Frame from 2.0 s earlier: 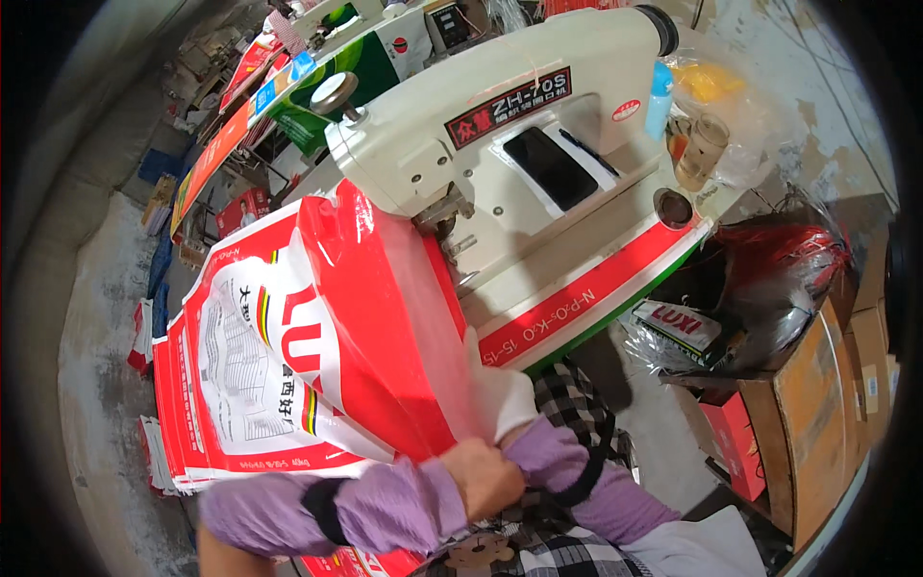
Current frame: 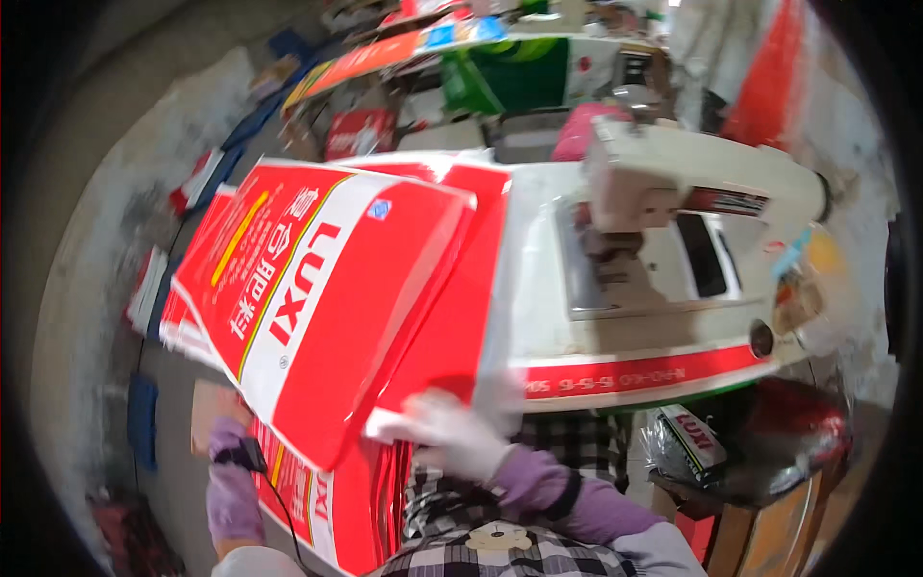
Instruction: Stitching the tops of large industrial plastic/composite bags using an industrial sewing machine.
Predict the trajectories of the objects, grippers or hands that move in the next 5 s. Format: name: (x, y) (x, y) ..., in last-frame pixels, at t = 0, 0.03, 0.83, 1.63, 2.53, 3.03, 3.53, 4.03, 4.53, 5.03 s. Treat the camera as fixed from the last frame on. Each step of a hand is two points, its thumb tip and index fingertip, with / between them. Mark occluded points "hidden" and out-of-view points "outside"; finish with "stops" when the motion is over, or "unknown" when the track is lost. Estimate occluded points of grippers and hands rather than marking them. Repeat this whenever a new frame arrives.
red and white LUXI bag: (317, 281) (308, 300) (296, 455) (275, 453) stops
red and white LUXI bag: (454, 317) (454, 317) (454, 317) (356, 264) (297, 277) (306, 272) (333, 260) (347, 308) (360, 296) (371, 313)
left hand: (220, 388)/(213, 383) (236, 401)/(233, 396) outside (501, 369)/(490, 364) (474, 355)/(476, 350) (469, 350)/(464, 345) (449, 351)/(434, 356) (305, 497)/(304, 481) (293, 486)/(290, 486) (308, 515)/(306, 500)
right hand: (416, 439)/(411, 411) (436, 432)/(430, 401) (444, 418)/(446, 417) (524, 458)/(521, 447) (519, 358)/(531, 327) (472, 366)/(474, 362) (452, 395)/(446, 389) (430, 390)/(425, 372) (537, 298)/(575, 268) (537, 278)/(546, 272)

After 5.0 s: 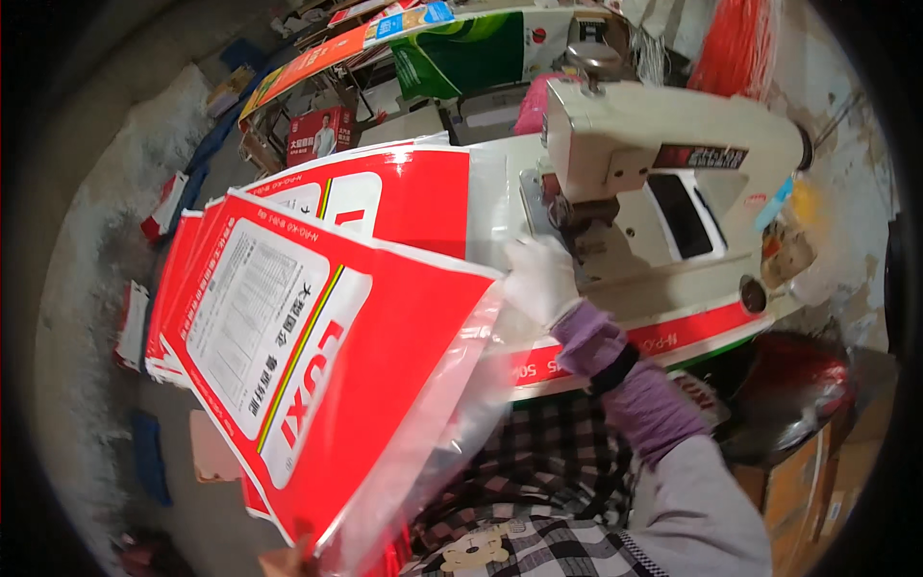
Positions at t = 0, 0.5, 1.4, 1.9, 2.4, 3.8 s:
red and white LUXI bag: (314, 353) (339, 318) (440, 253) (395, 270) (420, 264) (402, 277)
left hand: (313, 554)/(307, 540) (277, 172)/(282, 159) (539, 237)/(544, 224) (482, 435)/(478, 449) (545, 430)/(539, 424) (544, 465)/(535, 423)
right hand: (502, 272)/(511, 263) (516, 388)/(495, 377) (575, 431)/(575, 397) (483, 352)/(469, 334) (512, 440)/(510, 409) (560, 393)/(543, 374)

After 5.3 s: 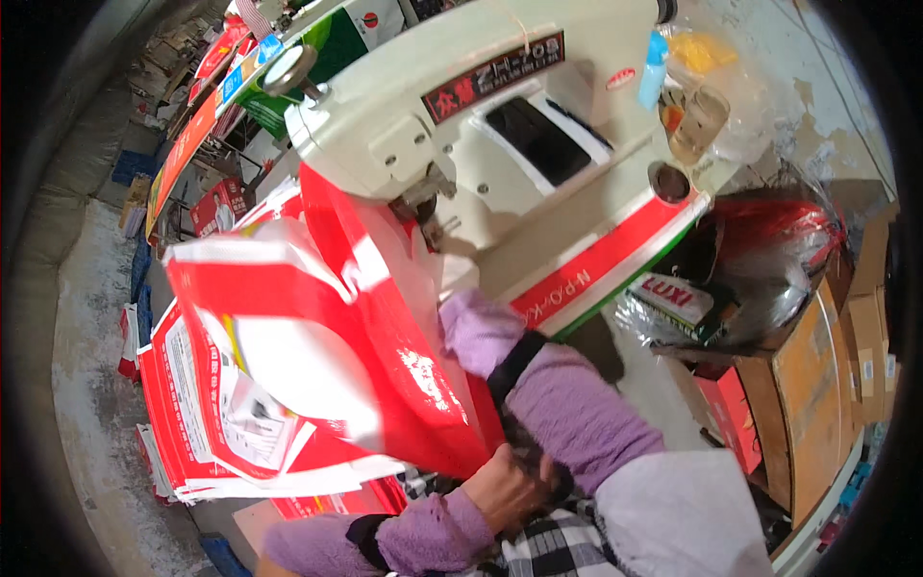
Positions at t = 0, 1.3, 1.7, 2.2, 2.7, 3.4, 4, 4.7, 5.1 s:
red and white LUXI bag: (317, 346) (235, 399) (224, 401) (197, 432) (185, 420) (227, 373) (256, 543) (312, 539) (262, 563)
red and white LUXI bag: (238, 426) (238, 426) (238, 426) (238, 426) (238, 426) (238, 426) (238, 426) (238, 426) (191, 413)
left hand: (509, 500)/(538, 472) (431, 289)/(428, 274) (409, 277)/(405, 245) (469, 363)/(466, 325) (314, 511)/(260, 471) (227, 461)/(226, 458) outside outside (420, 395)/(397, 384)
right hand: (426, 279)/(426, 256) (464, 464)/(474, 458) (463, 457)/(485, 461) (486, 436)/(507, 441) (514, 424)/(522, 423) (339, 433)/(345, 429) (335, 484)/(328, 483) (422, 439)/(425, 439) (456, 485)/(454, 478)

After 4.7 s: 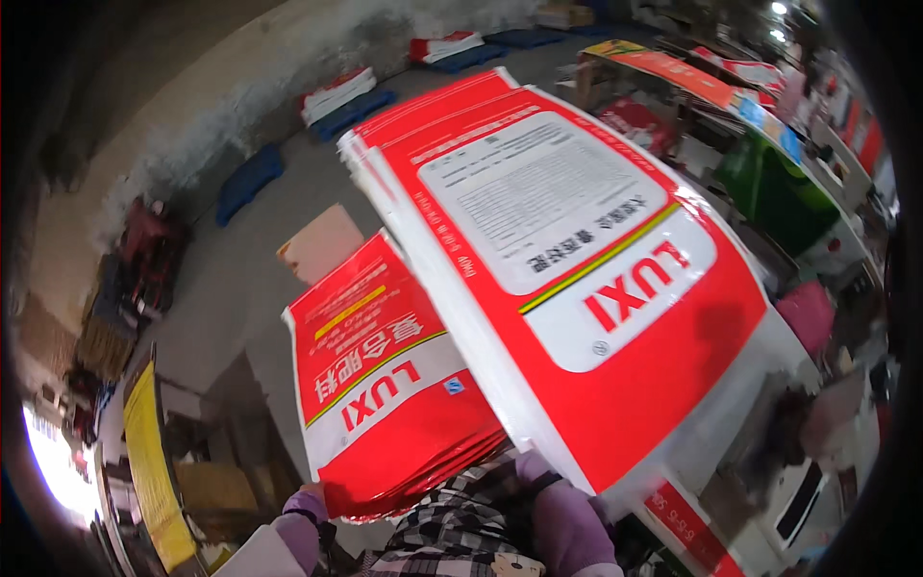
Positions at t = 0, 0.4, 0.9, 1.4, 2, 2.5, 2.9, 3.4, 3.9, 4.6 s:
red and white LUXI bag: (382, 375) (503, 509) stops
red and white LUXI bag: (570, 245) (588, 253) (580, 244) (582, 246) (588, 255) (573, 281) (563, 304) (548, 310) (539, 295) (613, 397)
left hand: (318, 487)/(309, 485) (625, 484)/(639, 464) (619, 459)/(622, 450) (645, 442)/(646, 441) (610, 440)/(605, 426) (481, 478)/(475, 477) (373, 467)/(390, 458) (359, 439)/(370, 434) (639, 143)/(647, 142) (752, 391)/(754, 399)
right hand: (517, 448)/(515, 448) (499, 514)/(501, 507) (661, 493)/(662, 475) (669, 447)/(654, 447) (623, 451)/(626, 444) (536, 474)/(543, 471) (741, 433)/(757, 432) (726, 418)/(736, 408) (646, 522)/(650, 498) outside

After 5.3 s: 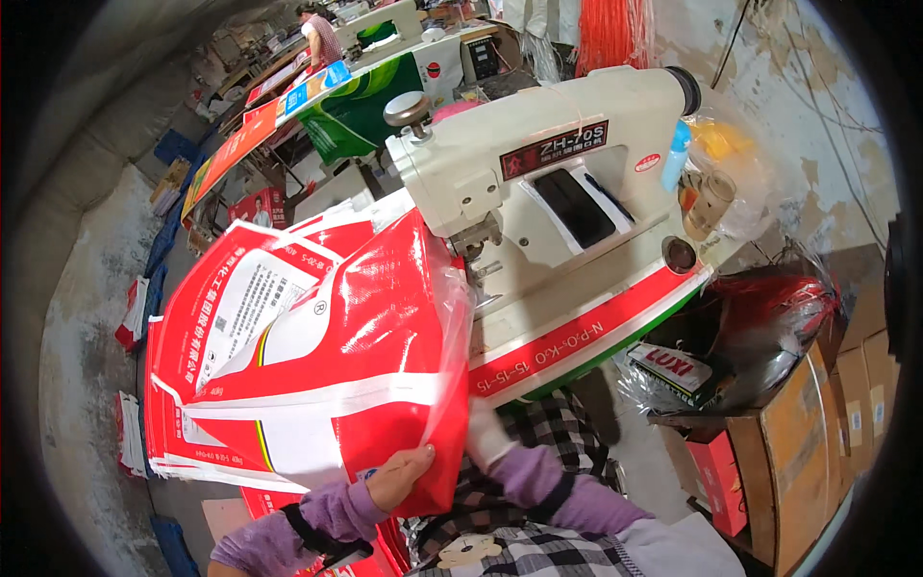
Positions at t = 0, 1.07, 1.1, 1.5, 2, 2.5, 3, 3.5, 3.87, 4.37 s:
red and white LUXI bag: (325, 361) (376, 335) (372, 329) (331, 314) (331, 340) (331, 331) (339, 335) (313, 323) (275, 275) (318, 379)
left hand: (439, 451)/(450, 456) (418, 318)/(414, 307) (406, 296)/(400, 288) (497, 460)/(484, 447) (474, 442)/(464, 429) (487, 427)/(489, 417) (511, 481)/(498, 473) (525, 493)/(549, 476) (120, 193)/(122, 177) (189, 500)/(177, 476)
right hand: (448, 402)/(431, 397) (497, 418)/(498, 366) (494, 404)/(496, 352) (462, 317)/(470, 278) (493, 442)/(476, 414) (495, 439)/(484, 420) (468, 329)/(484, 286) (454, 337)/(456, 311) (470, 355)/(476, 335) (483, 392)/(481, 380)

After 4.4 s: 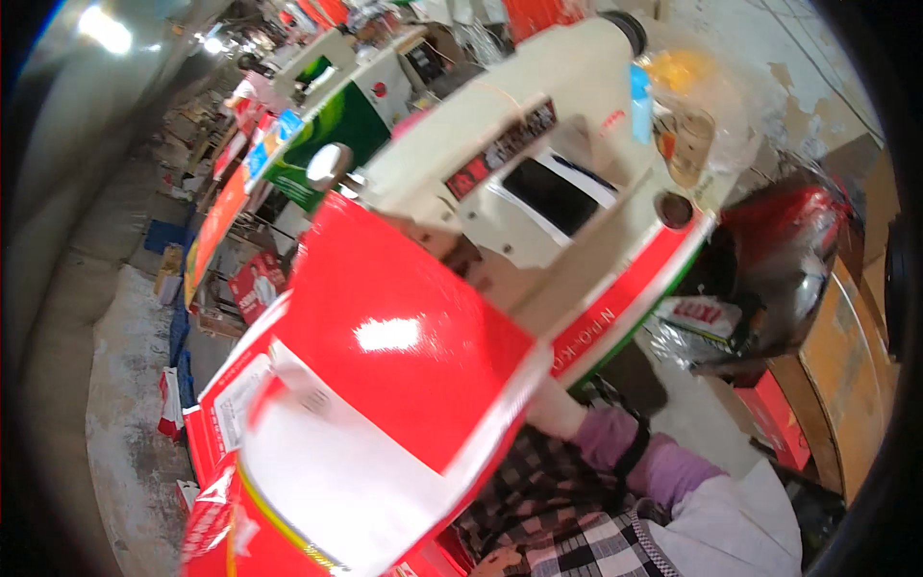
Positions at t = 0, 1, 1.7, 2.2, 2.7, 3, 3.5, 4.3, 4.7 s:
red and white LUXI bag: (346, 433) (304, 513) (415, 574) (373, 575) stops
red and white LUXI bag: (238, 404) (238, 404) (238, 404) (238, 404) (289, 436) stops
left hand: (260, 571)/(244, 552) outside outside (418, 540)/(404, 536) (447, 425)/(448, 424) (420, 431)/(423, 426) (458, 443)/(455, 442) (425, 464)/(427, 463) (406, 476)/(405, 467)
right hand: (507, 407)/(504, 393) (362, 387)/(354, 381) (459, 483)/(457, 476) (470, 516)/(469, 516) (477, 426)/(483, 414) (440, 428)/(454, 432) (468, 429)/(479, 435) (449, 462)/(470, 467) (415, 491)/(419, 476)

